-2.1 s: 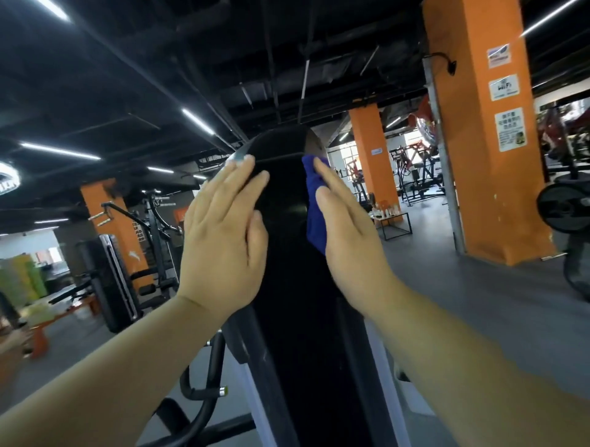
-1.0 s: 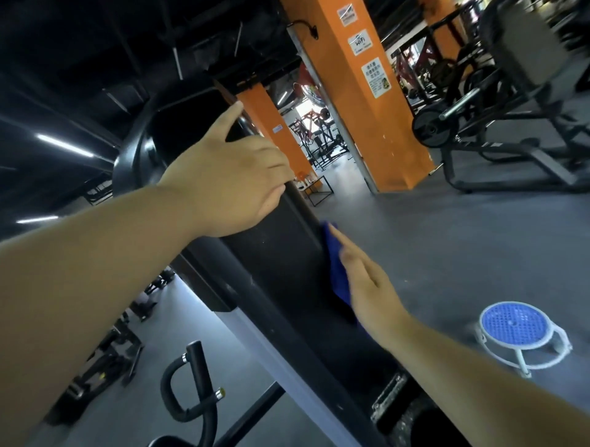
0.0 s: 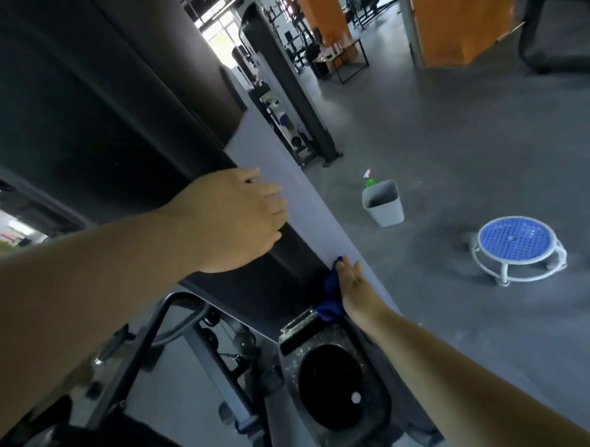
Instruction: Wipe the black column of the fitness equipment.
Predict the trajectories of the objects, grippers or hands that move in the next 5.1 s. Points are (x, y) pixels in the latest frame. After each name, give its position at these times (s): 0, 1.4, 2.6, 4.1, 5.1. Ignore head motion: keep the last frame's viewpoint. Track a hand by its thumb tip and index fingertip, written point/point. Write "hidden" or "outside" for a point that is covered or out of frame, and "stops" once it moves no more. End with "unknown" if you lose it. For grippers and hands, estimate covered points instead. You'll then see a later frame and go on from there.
blue cleaning cloth: (331, 293) (374, 351) outside outside outside
left hand: (287, 222)/(290, 206) (356, 293)/(363, 281) unknown
right hand: (334, 260)/(336, 248) (377, 327)/(385, 313) unknown

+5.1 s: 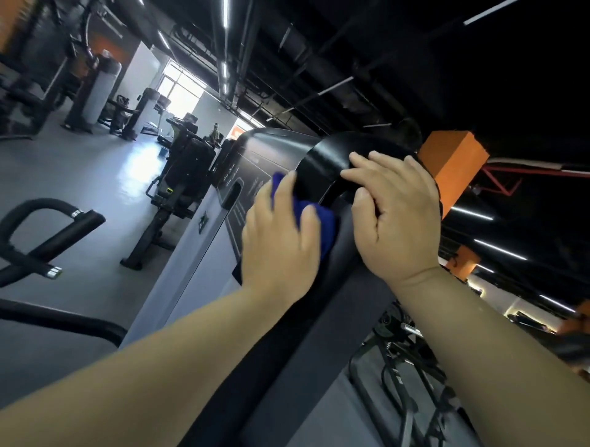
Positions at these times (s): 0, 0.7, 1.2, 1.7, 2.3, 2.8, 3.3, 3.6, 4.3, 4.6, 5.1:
blue cleaning cloth: (302, 217) (282, 281) (263, 305) (223, 354) (168, 422) outside outside outside outside outside outside
left hand: (306, 206)/(289, 173) (305, 288)/(283, 237) (282, 305)/(264, 256) (249, 361)/(232, 312) (187, 413)/(170, 369) (164, 443)/(152, 397) (130, 431)/(113, 416) outside/(142, 413) outside/(102, 439) outside outside
right hand: (366, 184)/(346, 170) (352, 193)/(340, 173) (313, 206)/(309, 189) (268, 246)/(267, 224) (234, 282)/(232, 261) (194, 336)/(200, 322) (170, 369)/(179, 361) (173, 367)/(180, 359) (137, 418)/(144, 408) (120, 443)/(126, 438) outside

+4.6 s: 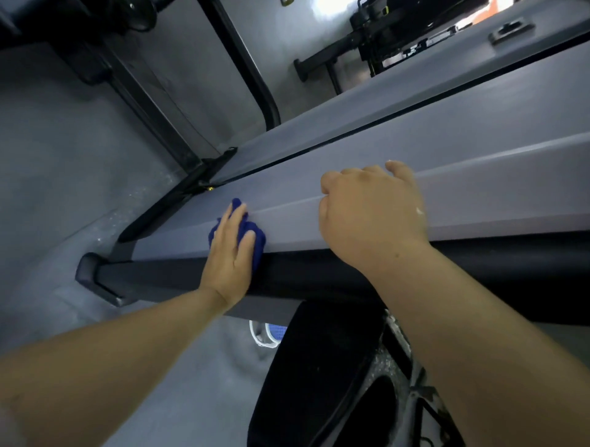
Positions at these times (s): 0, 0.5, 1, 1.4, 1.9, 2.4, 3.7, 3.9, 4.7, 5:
blue cleaning cloth: (240, 234) (216, 237) (201, 239) (195, 286) (115, 427) outside (261, 326) (276, 328) (307, 329) (270, 313)
left hand: (251, 228)/(244, 201) (222, 229)/(217, 213) (206, 228)/(202, 217) (201, 255)/(183, 250) (137, 334)/(153, 356) (144, 427)/(174, 407) (242, 300)/(266, 275) (241, 299)/(265, 276) (236, 286)/(276, 279) (238, 287)/(278, 274)
right hand: (333, 191)/(329, 192) (282, 202)/(280, 200) (270, 211)/(263, 202) (264, 237)/(258, 216) (152, 397)/(157, 364) outside/(175, 415) (269, 326)/(281, 323) (275, 325)/(304, 335) (292, 328)/(320, 329) (255, 319)/(274, 313)

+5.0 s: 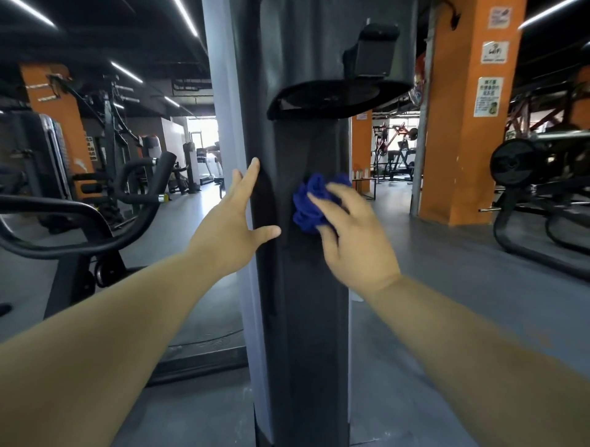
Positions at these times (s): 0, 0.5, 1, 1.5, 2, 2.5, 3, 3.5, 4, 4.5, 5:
blue cleaning cloth: (316, 202) (295, 164) (288, 153) (303, 147) (318, 162) (329, 229) (304, 222) (289, 207) (282, 238) (267, 360) (261, 327)
left hand: (277, 227)/(252, 154) (263, 239)/(247, 167) (262, 237)/(245, 167) (256, 230)/(245, 165) (260, 235)/(246, 171) (266, 284)/(250, 219) (256, 279)/(256, 218) (245, 283)/(254, 230) (249, 320)/(250, 270) (258, 333)/(269, 321) (275, 325)/(259, 303)
right hand: (326, 228)/(316, 196) (325, 192)/(297, 161) (313, 188)/(281, 151) (331, 173)/(298, 141) (345, 188)/(320, 156) (345, 255)/(328, 225) (323, 240)/(307, 195) (306, 221)/(285, 189) (296, 257)/(278, 226) (279, 372)/(261, 341) (306, 343)/(310, 309)

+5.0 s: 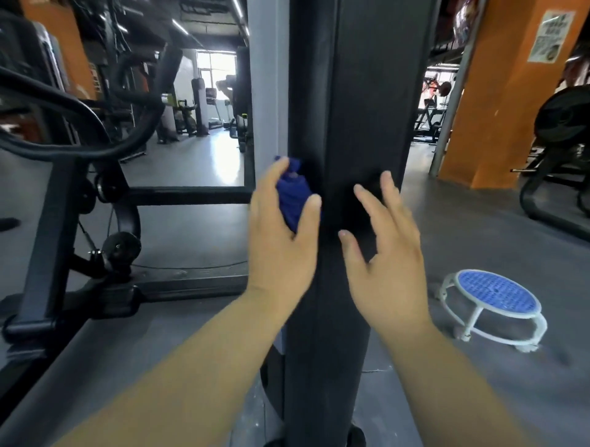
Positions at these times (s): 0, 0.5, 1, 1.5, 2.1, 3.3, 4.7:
blue cleaning cloth: (293, 195) (302, 210) (299, 248) (284, 214) (272, 209) (258, 182) (258, 283)
left hand: (312, 197)/(294, 160) (315, 216)/(295, 182) (316, 260)/(303, 225) (296, 205)/(274, 181) (277, 202)/(267, 184) (258, 174)/(245, 164) (261, 279)/(252, 271)
right hand: (346, 230)/(358, 186) (355, 260)/(356, 220) (354, 262)/(355, 222) (357, 154)/(313, 126) (296, 51)/(289, 67) (293, 88)/(273, 85) (258, 203)/(241, 188)

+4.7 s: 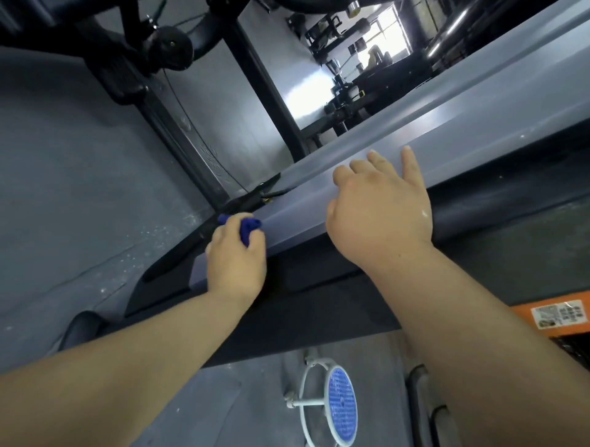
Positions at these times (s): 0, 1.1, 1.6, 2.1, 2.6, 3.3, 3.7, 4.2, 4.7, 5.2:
blue cleaning cloth: (244, 228) (258, 229) (243, 230) (237, 245) (221, 255) (169, 291) (189, 301) (168, 297) (163, 291) (140, 315)
left hand: (252, 229)/(252, 213) (271, 241)/(276, 220) (249, 235)/(240, 197) (248, 249)/(255, 233) (230, 256)/(235, 241) (179, 287)/(179, 275) (197, 311)/(201, 284) (175, 300)/(181, 281) (171, 293)/(177, 277) (147, 316)/(152, 299)
right hand: (337, 191)/(337, 160) (289, 211)/(297, 207) (278, 214)/(286, 215) (268, 216)/(278, 216) (258, 222)/(269, 219) (252, 225)/(263, 224) (238, 236)/(250, 231) (227, 243)/(239, 244) (218, 250)/(230, 245) (198, 263)/(210, 251)

